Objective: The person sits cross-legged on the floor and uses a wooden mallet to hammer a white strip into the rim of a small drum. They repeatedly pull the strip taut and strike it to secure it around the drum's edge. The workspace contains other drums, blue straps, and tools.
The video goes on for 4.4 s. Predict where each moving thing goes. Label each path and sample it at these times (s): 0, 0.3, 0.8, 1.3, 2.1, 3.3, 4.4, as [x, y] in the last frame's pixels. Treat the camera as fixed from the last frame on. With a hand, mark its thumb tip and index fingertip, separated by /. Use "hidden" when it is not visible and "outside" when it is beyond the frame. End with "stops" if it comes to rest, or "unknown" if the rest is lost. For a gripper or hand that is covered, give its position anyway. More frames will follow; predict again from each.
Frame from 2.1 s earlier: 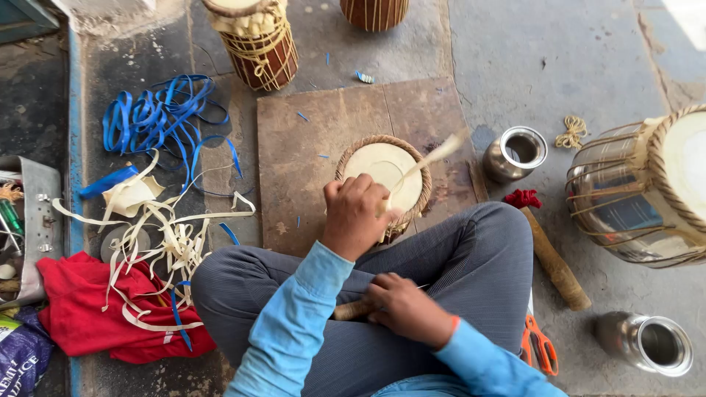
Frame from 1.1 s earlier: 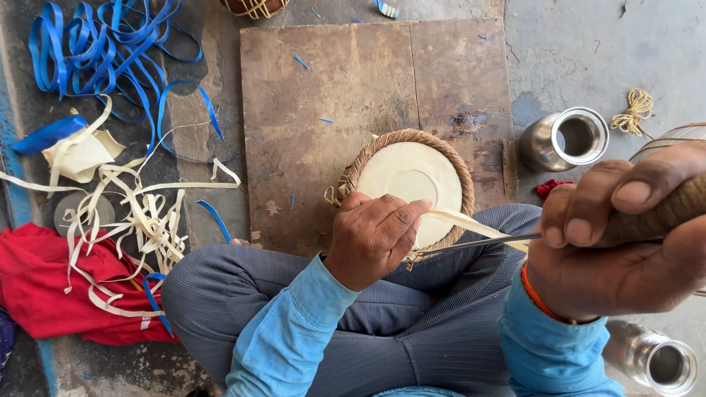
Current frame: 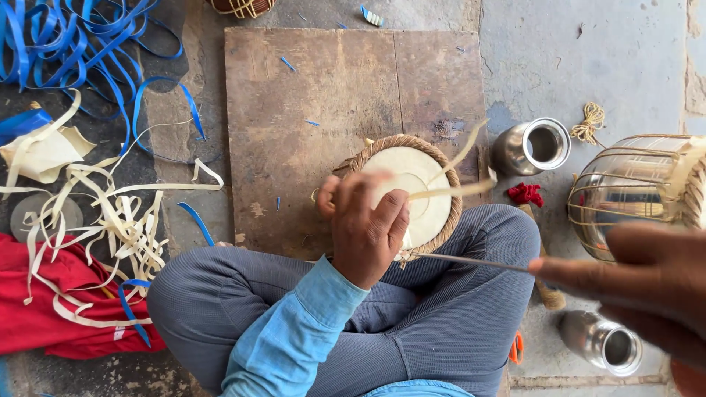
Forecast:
small drum with braided rim: [404, 196] [402, 199] [403, 199] [399, 200] [405, 201] [400, 230] [414, 219]
metal awl with wooden handle: [541, 271] [551, 312] [552, 328] [527, 338] [464, 349] [426, 349] [423, 333]
white lacing strip: [441, 190] [429, 182] [427, 176] [422, 172] [417, 171] [418, 289] [408, 217]
left hand: [406, 205]/[402, 195] [397, 199]/[394, 193] [394, 198]/[390, 195] [389, 195]/[385, 195] [385, 192]/[382, 196] [429, 314]/[440, 306] [403, 241]/[392, 242]
right hand: [596, 309]/[538, 264] [604, 356]/[559, 315] [591, 354]/[554, 311] [567, 392]/[535, 343] [477, 372]/[475, 331] [439, 313]/[419, 309] [418, 346]/[427, 289]

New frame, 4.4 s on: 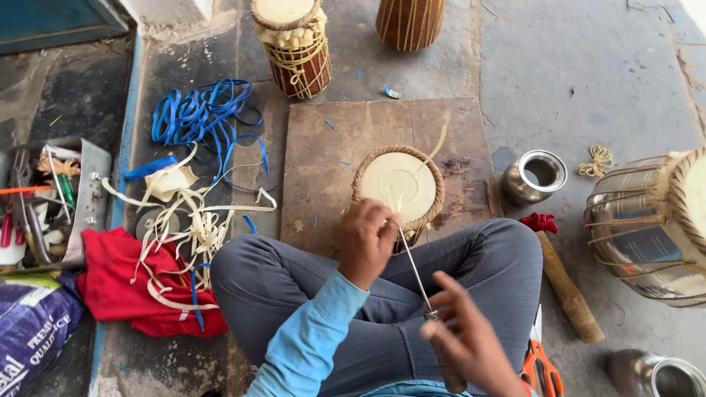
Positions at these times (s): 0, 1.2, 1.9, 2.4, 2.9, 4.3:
small drum with braided rim: [398, 190] [402, 190] [399, 189] [394, 182] [397, 183] [413, 185]
metal awl with wooden handle: [431, 316] [435, 319] [382, 309] [389, 300] [392, 294] [392, 294]
left hand: [399, 216]/[392, 219] [408, 227]/[400, 225] [394, 235]/[397, 218] [393, 230]/[394, 215] [390, 228]/[396, 216] [357, 141]/[355, 136]
right hand: [426, 328]/[435, 279] [431, 338]/[425, 302] [384, 316]/[374, 297] [427, 270]/[413, 270] [405, 231]/[415, 243] [451, 233]/[438, 252]

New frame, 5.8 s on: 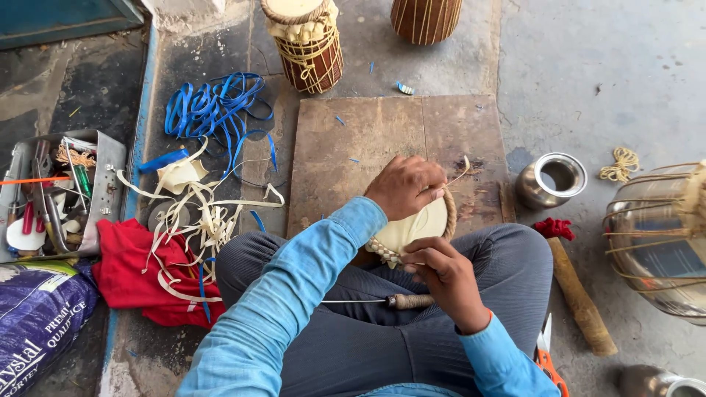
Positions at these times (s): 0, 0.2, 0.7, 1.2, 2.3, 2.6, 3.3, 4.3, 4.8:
small drum with braided rim: [410, 221] [409, 227] [410, 226] [411, 230] [411, 209] [408, 196] [388, 182] stops
metal awl with wooden handle: [392, 301] [392, 301] [392, 301] [392, 301] [392, 301] [389, 296] [578, 312] [429, 173] [395, 154]
white lacing strip: [414, 232] [407, 241] [422, 291] [426, 299] [406, 251] [430, 254] [423, 264] [430, 267] [435, 266]
left hand: [440, 192]/[439, 185] [441, 198]/[439, 190] [435, 195]/[429, 187] [436, 217]/[430, 205] [439, 175]/[439, 169] [445, 165]/[437, 151] [393, 244]/[390, 223] [403, 242]/[395, 224] [406, 242]/[398, 225]
right hand: [410, 264]/[405, 258] [408, 269]/[400, 269] [469, 346]/[464, 352] [409, 290]/[402, 270] [448, 269]/[426, 271] [406, 305]/[399, 285] [607, 263]/[607, 231] [531, 174]/[501, 165] [453, 168]/[409, 180]

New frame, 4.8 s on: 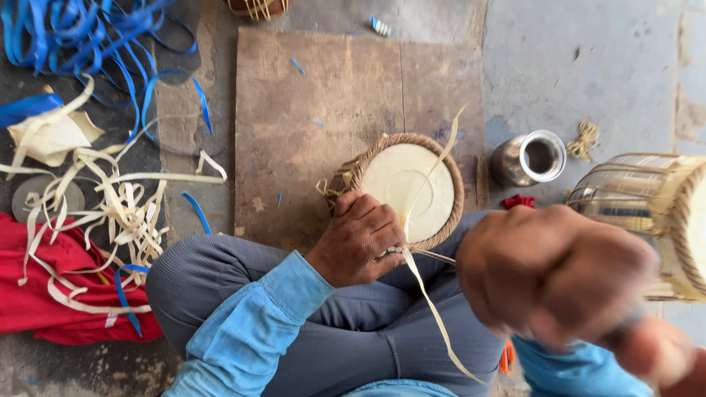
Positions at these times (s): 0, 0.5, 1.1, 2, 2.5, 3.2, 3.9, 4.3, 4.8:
small drum with braided rim: [403, 192] [392, 188] [391, 185] [401, 193] [402, 200] [402, 201] [419, 214] [419, 214] [420, 209]
metal awl with wooden handle: [574, 303] [540, 316] [549, 304] [459, 337] [422, 335] [418, 345] [418, 345] [418, 345] [417, 339]
white lacing strip: [413, 265] [422, 263] [419, 262] [413, 263] [406, 245] [408, 210] [407, 256] [402, 252] [392, 231]
left hand: [405, 262]/[398, 244] [408, 262]/[404, 237] [409, 259]/[412, 236] [411, 262]/[412, 243] [404, 261]/[411, 246] [422, 215]/[411, 215] [452, 338]/[438, 323] [457, 331]/[441, 331] [400, 232]/[386, 236]
right hand: [661, 335]/[563, 324] [582, 352]/[552, 310] [580, 340]/[554, 302] [467, 362]/[470, 331] [434, 345]/[415, 311] [482, 307]/[454, 290] [462, 337]/[443, 318] [444, 332]/[441, 300] [419, 337]/[418, 306]

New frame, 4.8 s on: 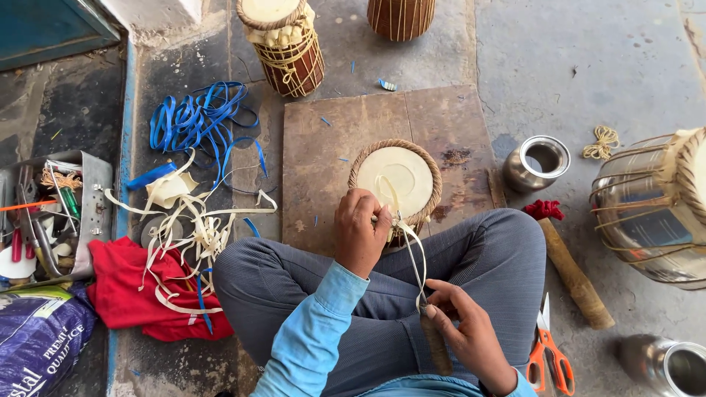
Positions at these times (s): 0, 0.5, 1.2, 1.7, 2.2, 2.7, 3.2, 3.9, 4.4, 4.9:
small drum with braided rim: [396, 185] [393, 183] [394, 185] [396, 183] [401, 180] [400, 185] [404, 202] [403, 202] [406, 205] [405, 210]
metal awl with wooden handle: [426, 311] [422, 307] [473, 364] [369, 294] stops
white lacing strip: [406, 228] [404, 230] [406, 255] [401, 249] [410, 238] [411, 257] [394, 272] [390, 270] [399, 268] [390, 267]
left hand: [388, 209]/[376, 212] [398, 213]/[389, 213] [385, 222]/[384, 216] [385, 226]/[386, 217] [380, 236]/[388, 214] [397, 151]/[381, 136] [404, 170]/[394, 152] [405, 172]/[393, 152] [406, 171]/[400, 155] [406, 160]/[392, 159]
right hand: [428, 309]/[429, 284] [425, 303]/[418, 295] [482, 370]/[477, 354] [389, 376]/[366, 333] [431, 236]/[428, 219] [435, 233]/[428, 235] [397, 265]/[382, 263] [393, 265]/[377, 269] [422, 299]/[418, 308] [410, 271]/[398, 279]

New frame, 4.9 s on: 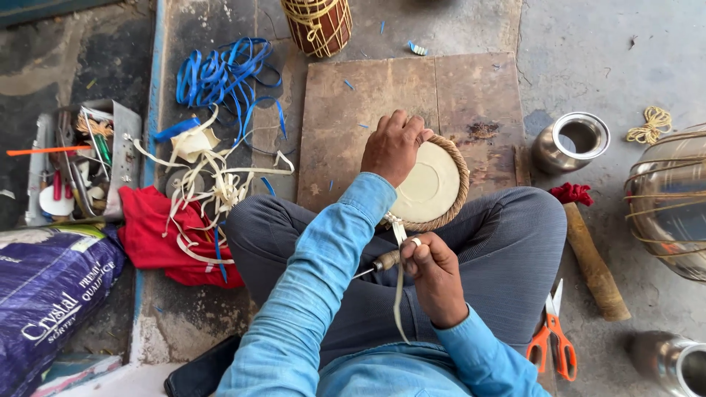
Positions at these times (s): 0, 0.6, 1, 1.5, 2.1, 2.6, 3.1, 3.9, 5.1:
small drum with braided rim: [424, 184] [407, 156] [407, 152] [385, 137] [379, 158] [390, 158] [395, 156] [392, 159] [387, 153]
metal awl with wooden handle: [376, 266] [376, 266] [382, 274] [512, 282] [447, 199] [461, 222] [450, 216] [454, 202] [436, 197]
white lacing strip: [402, 240] [431, 231] [418, 217] [388, 155] [380, 59] [431, 132] [454, 123] [450, 104] [440, 91]
left hand: [430, 131]/[416, 129] [391, 104]/[381, 102] [399, 204]/[416, 185] [402, 164]/[397, 164] [382, 108]/[372, 121] [412, 113]/[405, 120] [424, 159]/[410, 124] [428, 148]/[399, 125] [422, 129]/[394, 120]
right hand: [422, 246]/[409, 254] [448, 253]/[441, 246] [398, 272]/[390, 263] [507, 307]/[500, 276] [464, 231]/[464, 208] [476, 257]/[483, 231] [463, 253]/[473, 220] [473, 235]/[476, 206] [469, 220]/[453, 205]

